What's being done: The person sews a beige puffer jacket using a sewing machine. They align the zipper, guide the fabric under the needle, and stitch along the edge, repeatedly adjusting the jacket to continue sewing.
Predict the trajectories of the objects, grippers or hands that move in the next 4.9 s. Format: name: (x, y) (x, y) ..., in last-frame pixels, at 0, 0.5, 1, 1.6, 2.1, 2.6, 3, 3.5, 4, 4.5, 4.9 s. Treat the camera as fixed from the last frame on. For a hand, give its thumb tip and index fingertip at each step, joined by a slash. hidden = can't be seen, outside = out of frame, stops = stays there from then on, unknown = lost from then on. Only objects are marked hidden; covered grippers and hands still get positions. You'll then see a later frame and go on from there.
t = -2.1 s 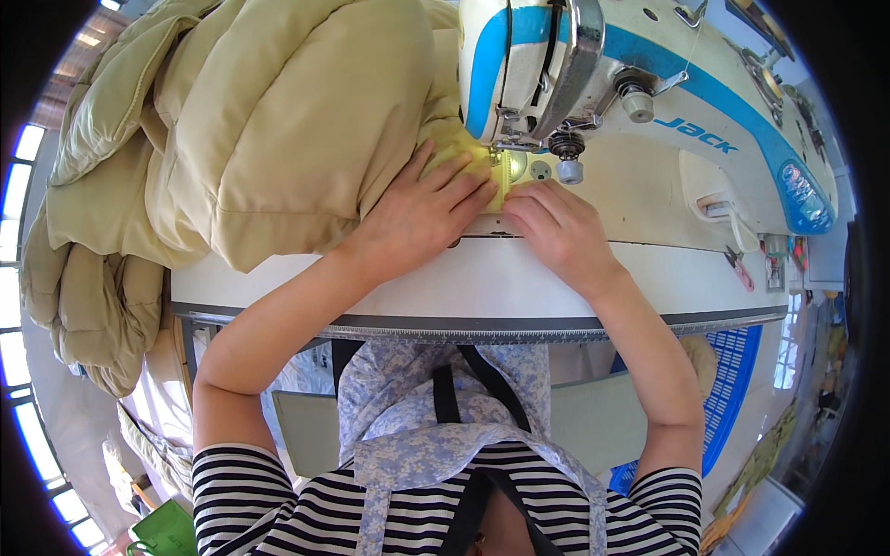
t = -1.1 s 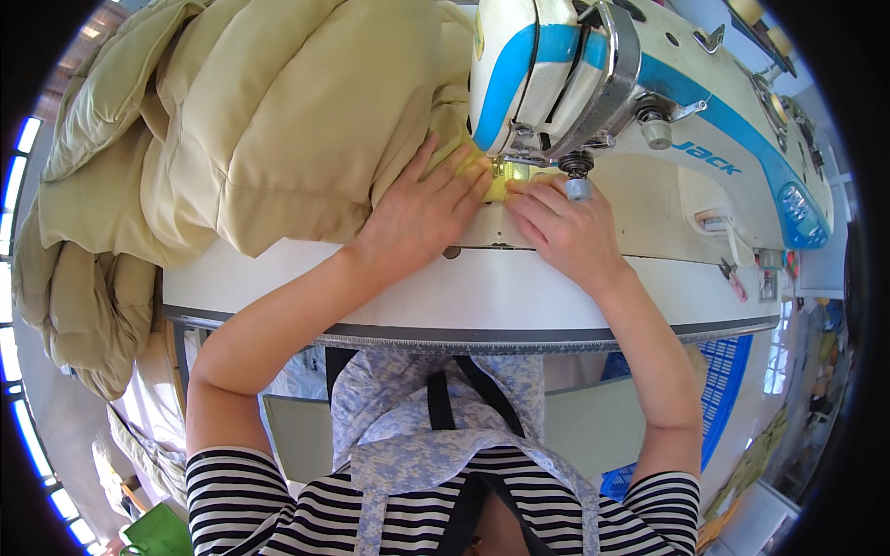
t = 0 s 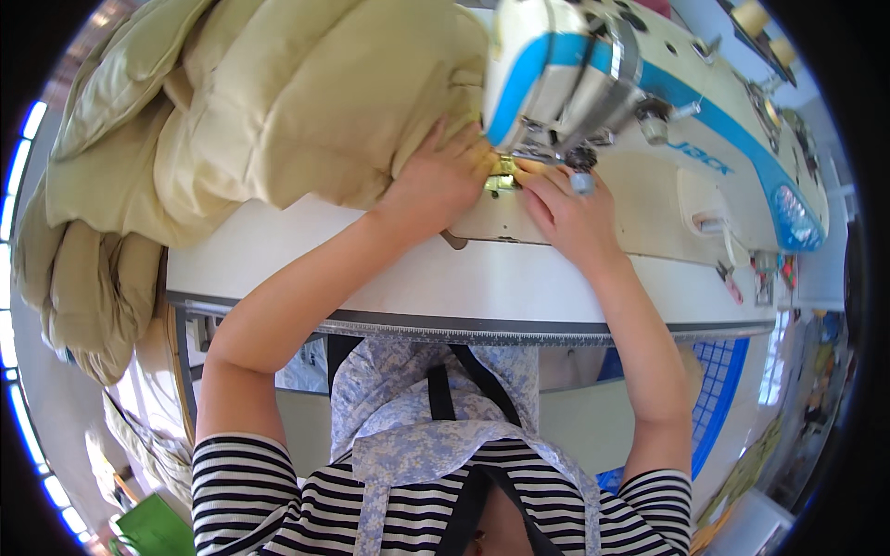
beige puffer jacket with zipper: (317, 100) (288, 106) (203, 97) (207, 107) (221, 82) (246, 193) (266, 239) (286, 248) (197, 246) (329, 218) (339, 220)
left hand: (472, 179)/(485, 157) (464, 148)/(478, 127) (211, 48)/(243, 32) (99, 113)/(102, 111) (193, 50)/(182, 14) (308, 413)/(322, 379) (425, 180)/(446, 141) (389, 148)/(413, 95) (131, 11)/(134, 18) (474, 172)/(473, 170) (496, 206)/(494, 197)
right hand: (529, 188)/(522, 178) (556, 193)/(546, 179) (360, 197)/(416, 118) (338, 142)/(393, 76) (365, 80)/(416, 57) (340, 64)/(366, 65) (393, 237)/(408, 193) (449, 184)/(456, 156) (327, 454)/(337, 405) (516, 372)/(529, 363) (513, 321)/(513, 319)

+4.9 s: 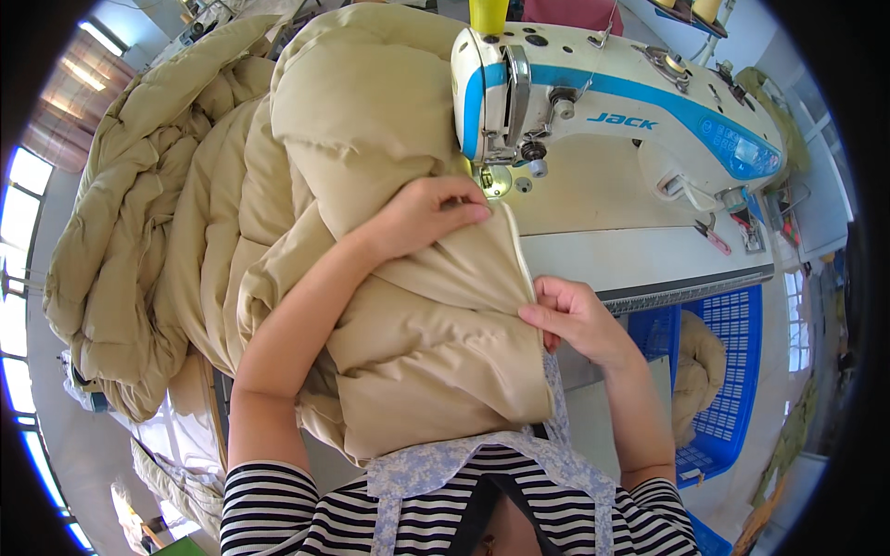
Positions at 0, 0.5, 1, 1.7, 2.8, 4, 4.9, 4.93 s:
left hand: (480, 213)/(478, 207) (497, 241)/(490, 224) (463, 216)/(459, 201) (466, 238)/(478, 213) (474, 213)/(479, 190) (497, 320)/(491, 253) (448, 277)/(456, 232) (448, 277)/(456, 231)
right hand: (514, 308)/(515, 310) (515, 232)/(521, 221) (496, 207)/(505, 208) (513, 239)/(498, 223) (523, 219)/(503, 202) (501, 348)/(515, 362) (511, 295)/(505, 277) (511, 297)/(506, 279)

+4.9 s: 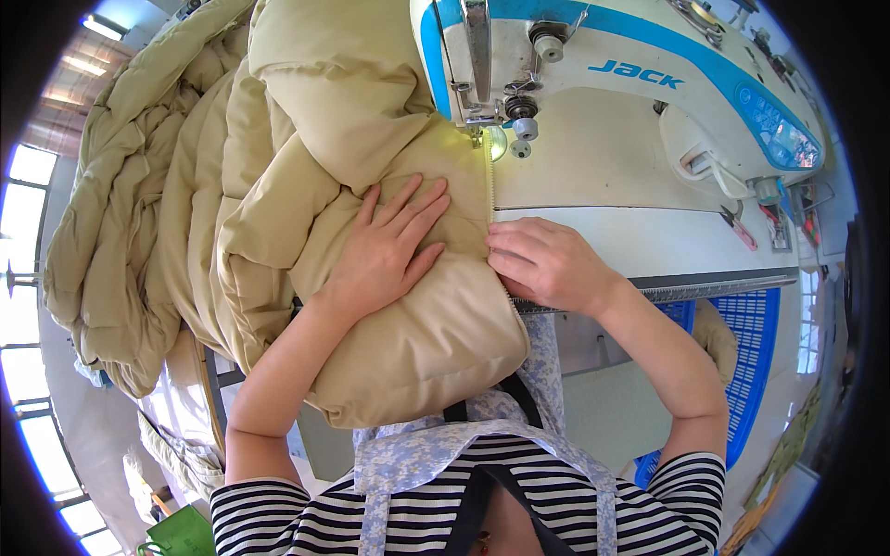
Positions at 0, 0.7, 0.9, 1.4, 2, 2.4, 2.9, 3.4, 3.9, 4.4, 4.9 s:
beige puffer jacket with zipper: (334, 215) (328, 215) (329, 212) (327, 207) (329, 199) (329, 194) (329, 187) stops
left hand: (433, 251)/(442, 200) (388, 335)/(405, 288) (466, 338)/(453, 250) (456, 281)/(465, 225) (439, 234)/(460, 206) (455, 236)/(479, 194) (453, 210)/(462, 194) (457, 211)/(468, 189) (483, 248)/(469, 184) (479, 218)/(468, 159) (472, 213)/(466, 161)
right hand: (504, 277)/(497, 257) (487, 277)/(489, 260) (487, 274)/(490, 265) (489, 260)/(495, 248) (489, 210)/(483, 197) (496, 218)/(496, 210) (493, 202)/(494, 196) (499, 212)/(500, 203) (507, 224)/(502, 211) (507, 200)/(500, 187) (501, 202)/(493, 188)

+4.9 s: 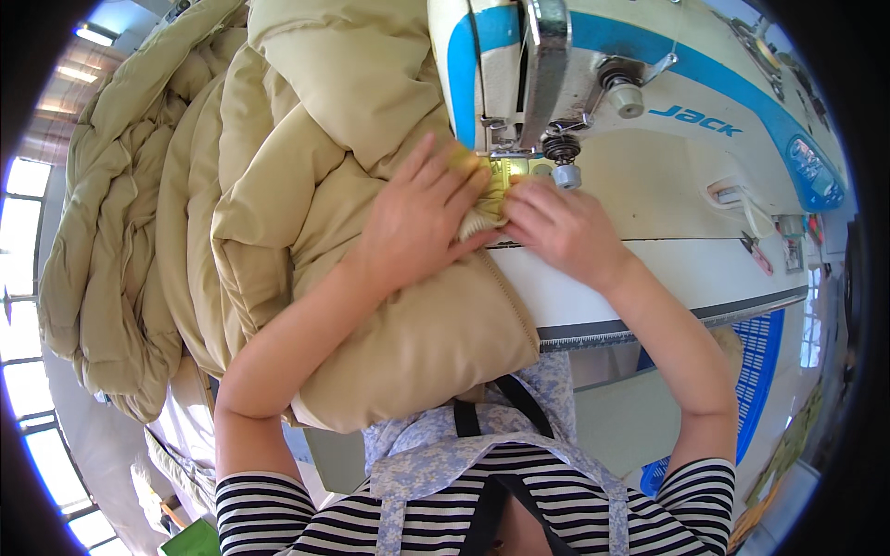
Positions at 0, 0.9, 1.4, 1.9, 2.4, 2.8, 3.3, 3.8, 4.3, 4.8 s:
beige puffer jacket with zipper: (334, 208) (336, 210) (338, 204) (335, 208) (332, 208) (330, 209) (326, 219) (334, 235) (331, 222) (334, 233)
left hand: (489, 241)/(482, 183) (486, 228)/(488, 196) (488, 223)/(490, 181) (479, 221)/(480, 184) (476, 221)/(483, 184) (475, 212)/(481, 172) (448, 253)/(466, 209) (443, 359)/(454, 315) (316, 315)/(293, 278) (279, 269)/(274, 238)
right hand: (520, 228)/(512, 213) (526, 252)/(520, 242) (529, 241)/(524, 230) (523, 236)/(514, 221) (524, 236)/(515, 222) (524, 228)/(517, 215) (515, 298)/(507, 288) (542, 308)/(526, 294) (475, 362)/(474, 354) (461, 365)/(465, 349)

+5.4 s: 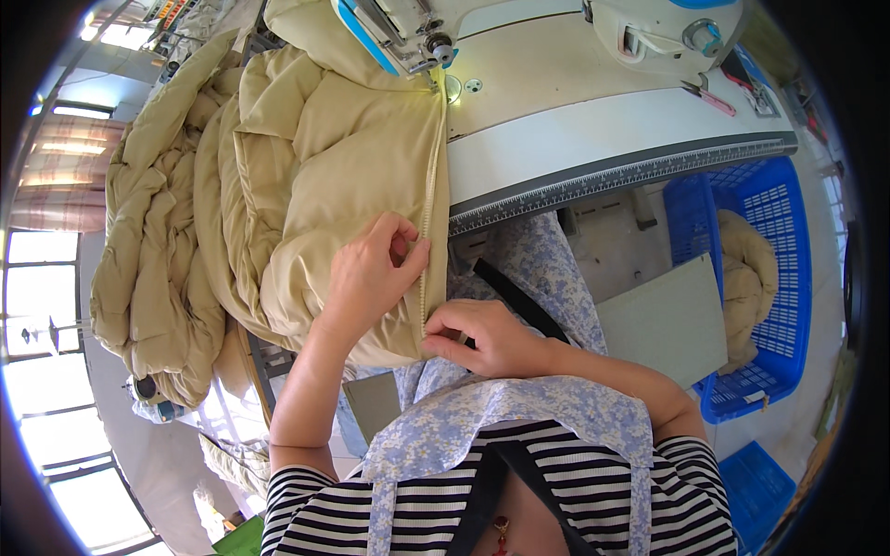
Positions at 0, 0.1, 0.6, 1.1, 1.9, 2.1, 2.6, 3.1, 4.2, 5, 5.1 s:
beige puffer jacket with zipper: (323, 188) (321, 186) (341, 185) (336, 185) (331, 181) (327, 176) (354, 191) (356, 202) (360, 195) (326, 175) (324, 174)
left hand: (423, 243)/(408, 243) (425, 236)/(409, 239) (373, 174)/(371, 171) (410, 176)/(405, 179) (469, 229)/(459, 169) (440, 192)/(433, 163) (391, 93)/(382, 106) (397, 72)/(380, 90) (374, 60)/(380, 76) (434, 176)/(436, 164) (443, 190)/(448, 170)
right hand: (426, 346)/(432, 338) (414, 348)/(421, 336) (382, 214)/(382, 190) (383, 253)/(370, 245) (469, 210)/(470, 199) (446, 189)/(446, 177) (375, 158)/(375, 153) (355, 144)/(342, 148) (371, 136)/(378, 140) (477, 187)/(473, 172) (470, 175)/(463, 162)

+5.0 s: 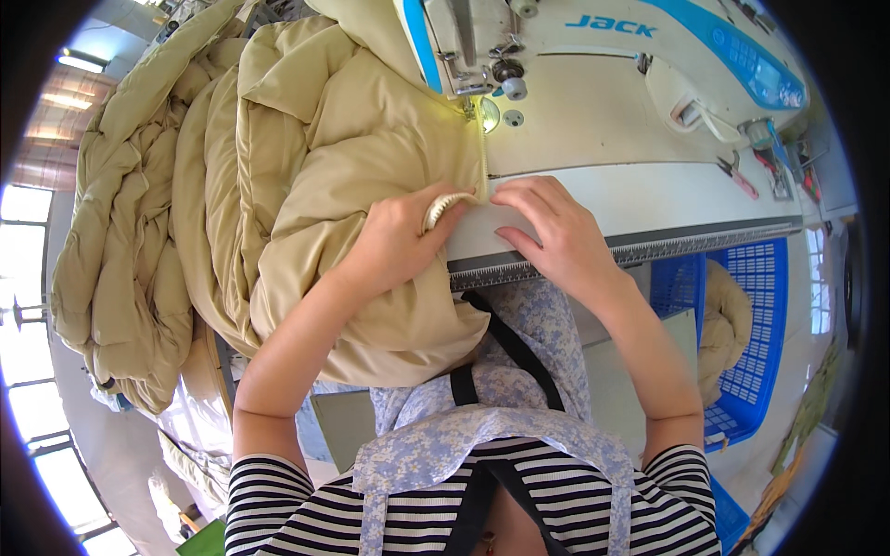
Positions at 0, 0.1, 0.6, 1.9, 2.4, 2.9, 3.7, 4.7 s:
beige puffer jacket with zipper: (331, 192) (327, 190) (326, 180) (327, 177) (325, 181) (334, 197) (314, 254) (318, 228)
left hand: (457, 215)/(458, 199) (464, 232)/(471, 209) (456, 183)/(459, 150) (450, 163)/(462, 135) (442, 143)/(454, 116) (396, 234)/(410, 194) (433, 278)/(426, 265) (401, 194)/(418, 176)
right hand: (500, 234)/(501, 218) (495, 219)/(490, 205) (511, 240)/(498, 230) (510, 208)/(500, 195) (500, 209)/(487, 192) (524, 302)/(513, 285) (414, 415)/(446, 410) (437, 225)/(433, 210)

